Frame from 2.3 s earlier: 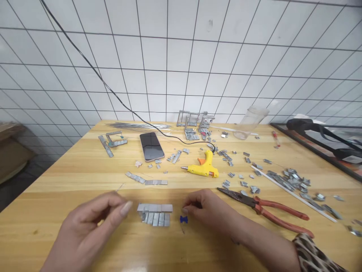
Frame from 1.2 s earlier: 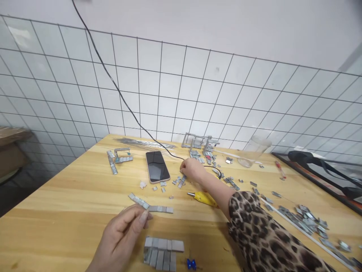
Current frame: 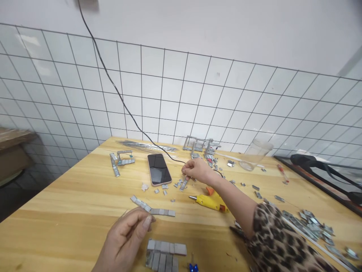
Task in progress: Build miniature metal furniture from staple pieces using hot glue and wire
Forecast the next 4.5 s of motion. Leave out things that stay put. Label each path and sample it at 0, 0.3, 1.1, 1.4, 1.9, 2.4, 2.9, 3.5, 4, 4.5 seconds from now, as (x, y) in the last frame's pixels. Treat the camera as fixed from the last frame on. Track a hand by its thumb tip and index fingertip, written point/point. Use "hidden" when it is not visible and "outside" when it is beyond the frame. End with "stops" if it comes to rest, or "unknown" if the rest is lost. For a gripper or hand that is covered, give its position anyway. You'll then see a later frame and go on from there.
C-shaped staple frame with slatted base: (165, 255) (165, 255) (167, 255) (168, 254) (168, 257) (172, 260) (172, 258) (169, 256) stops
tiny silver metal piece: (183, 172) (184, 184) (187, 256) (187, 254) (186, 259) (185, 262) hidden hidden hidden hidden
left hand: (151, 218)/(152, 233) (158, 241)/(162, 228) (163, 249)/(169, 246) (163, 247)/(169, 244) (164, 251)/(171, 238) (173, 250)/(180, 251) (172, 250)/(177, 254) (171, 249)/(177, 247) (165, 254)/(173, 232) (158, 258)/(166, 248)

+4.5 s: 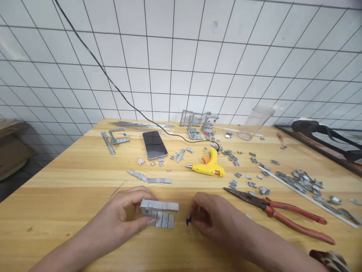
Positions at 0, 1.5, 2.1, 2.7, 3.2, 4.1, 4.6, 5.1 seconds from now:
blue beads on wire: (188, 221) (185, 238) (183, 249) (176, 243) (176, 217) (174, 212) hidden hidden
left hand: (152, 215)/(159, 207) (169, 258)/(170, 257) (189, 265)/(184, 256) (187, 245)/(178, 247) (135, 229)/(140, 218) (149, 208)/(154, 200) (147, 211)/(149, 195) (147, 215)/(148, 199)
right hand: (202, 223)/(194, 222) (200, 235)/(189, 234) (193, 251)/(181, 253) (181, 249)/(184, 244) (185, 221)/(183, 223) (178, 216)/(179, 215) (181, 224)/(178, 212) (180, 237)/(173, 205)

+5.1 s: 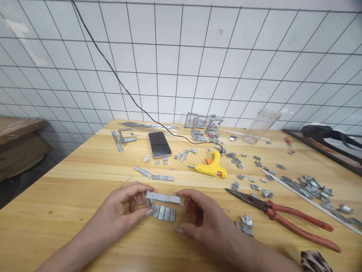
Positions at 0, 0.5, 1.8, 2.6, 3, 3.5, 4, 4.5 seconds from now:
C-shaped staple frame with slatted base: (162, 206) (162, 205) (163, 205) (162, 205) (162, 205) (162, 205) (162, 205) (138, 200)
blue beads on wire: hidden hidden (173, 209) (175, 204) (174, 203) (165, 200) (158, 197) (150, 194)
left hand: (150, 206)/(152, 193) (153, 209)/(155, 203) (155, 201)/(155, 202) (154, 201)/(155, 199) (154, 203)/(155, 197) (154, 207)/(153, 196) (154, 211)/(153, 212) (129, 209)/(126, 211)
right hand: (180, 230)/(175, 200) (182, 211)/(176, 198) (179, 208)/(177, 217) (179, 208)/(181, 214) (180, 212)/(178, 208) (181, 215)/(177, 202) (183, 210)/(180, 197) (187, 210)/(183, 200)

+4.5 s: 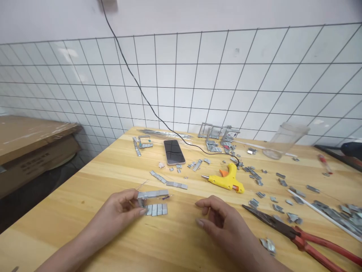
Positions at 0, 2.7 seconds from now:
C-shaped staple frame with slatted base: (154, 202) (130, 155)
left hand: (146, 209)/(143, 210) (126, 155)/(128, 153)
right hand: (201, 220)/(196, 209) (137, 151)/(140, 149)

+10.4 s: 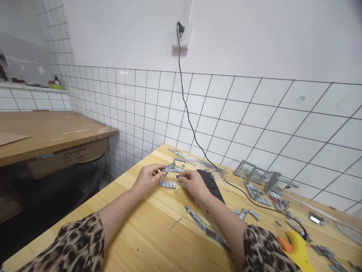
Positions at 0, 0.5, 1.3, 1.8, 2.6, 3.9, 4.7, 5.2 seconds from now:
straight staple strip: hidden hidden (167, 170) (165, 165) (173, 158) (174, 162) stops
left hand: (165, 171)/(166, 168) (166, 171)/(166, 168) (159, 173)/(160, 170) (161, 172)/(160, 169) (169, 158)/(170, 155) (170, 161)/(171, 159) (170, 161)/(171, 159) (172, 164)/(173, 162)

